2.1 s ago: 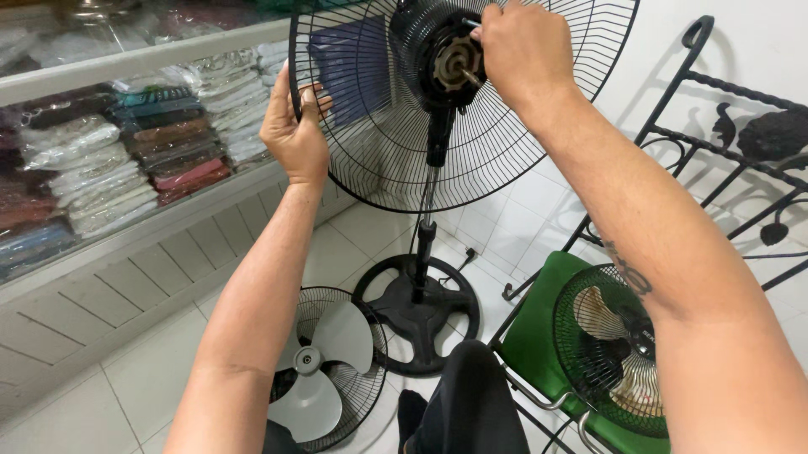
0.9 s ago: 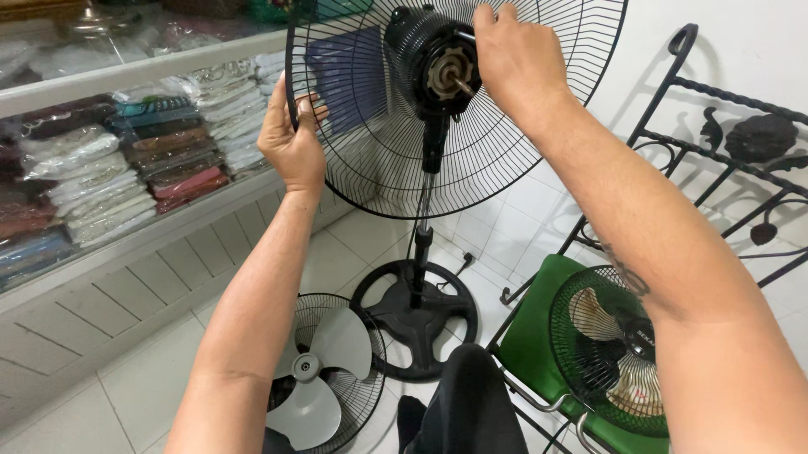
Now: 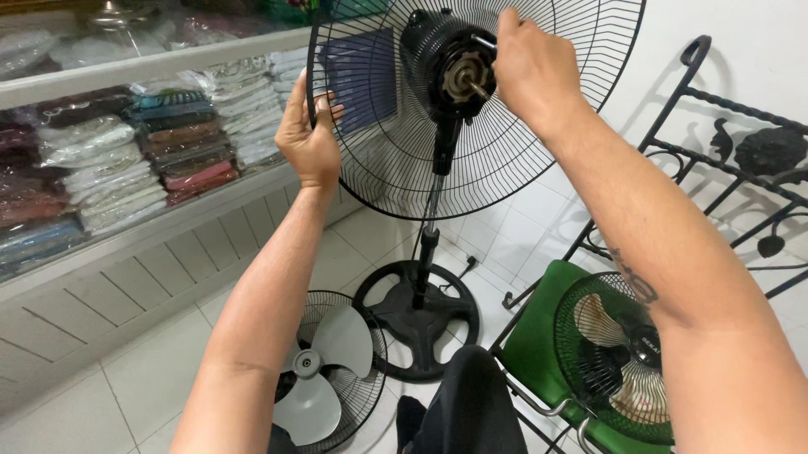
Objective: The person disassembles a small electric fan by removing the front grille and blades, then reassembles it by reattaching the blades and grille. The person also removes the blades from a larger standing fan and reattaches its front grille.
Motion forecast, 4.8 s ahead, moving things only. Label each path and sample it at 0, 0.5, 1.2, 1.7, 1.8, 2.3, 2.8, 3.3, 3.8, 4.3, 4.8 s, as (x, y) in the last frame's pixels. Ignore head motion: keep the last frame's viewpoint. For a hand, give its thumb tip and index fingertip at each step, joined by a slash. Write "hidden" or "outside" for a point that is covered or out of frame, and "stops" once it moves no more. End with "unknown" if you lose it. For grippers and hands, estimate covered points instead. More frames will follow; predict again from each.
black-handled screwdriver: (491, 45) (489, 45) (487, 38) (484, 38) (486, 39) (488, 42) (483, 37) (492, 45) (506, 70) (493, 159) (353, 304)
large black rear fan grille: (470, 76) (468, 76) (466, 74) (470, 75) (468, 75) (469, 76) (468, 75) (467, 76) (474, 79) (467, 78) (461, 123)
left hand: (323, 98)/(304, 70) (324, 98)/(304, 70) (323, 100)/(304, 71) (324, 98)/(304, 71) (325, 98)/(306, 71) (323, 100)/(303, 69) (323, 98)/(304, 70) (324, 99)/(305, 71) (320, 104)/(301, 79) (336, 138)/(285, 103) (303, 347)/(293, 334)
right hand: (498, 63)/(515, 37) (498, 62)/(511, 35) (492, 37)/(516, 43) (504, 45)/(507, 47) (490, 44)/(508, 51) (493, 53)/(511, 48) (494, 59)/(504, 49) (489, 54)/(504, 46) (502, 79)/(518, 71) (484, 165)/(489, 151) (347, 306)/(348, 302)

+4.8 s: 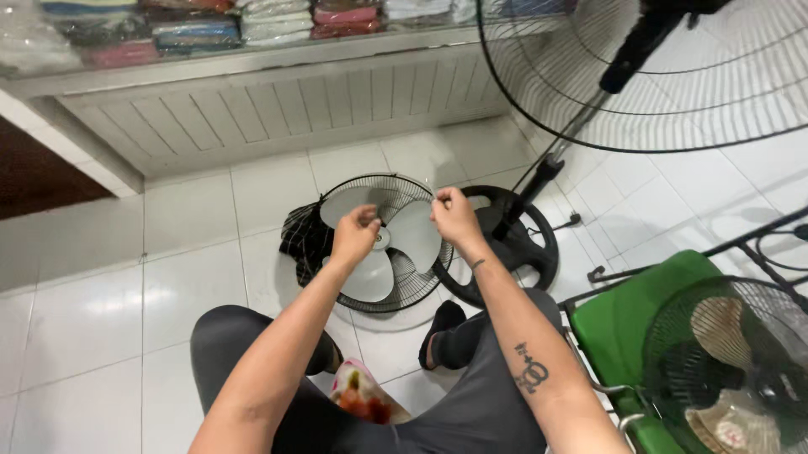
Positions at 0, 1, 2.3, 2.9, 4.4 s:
black-handled screwdriver: (439, 199) (414, 272) (435, 227) (441, 225) (395, 174)
grey three-blade fan propeller: (380, 238) (395, 235) (410, 191) (409, 192) (393, 198)
left hand: (379, 218)/(375, 204) (357, 273)/(352, 269) (371, 264)/(366, 255) (367, 259)/(367, 258) (369, 163)/(363, 147)
right hand: (433, 198)/(435, 196) (401, 279)/(403, 275) (426, 232)/(428, 228) (436, 227)/(437, 221) (394, 182)/(390, 166)

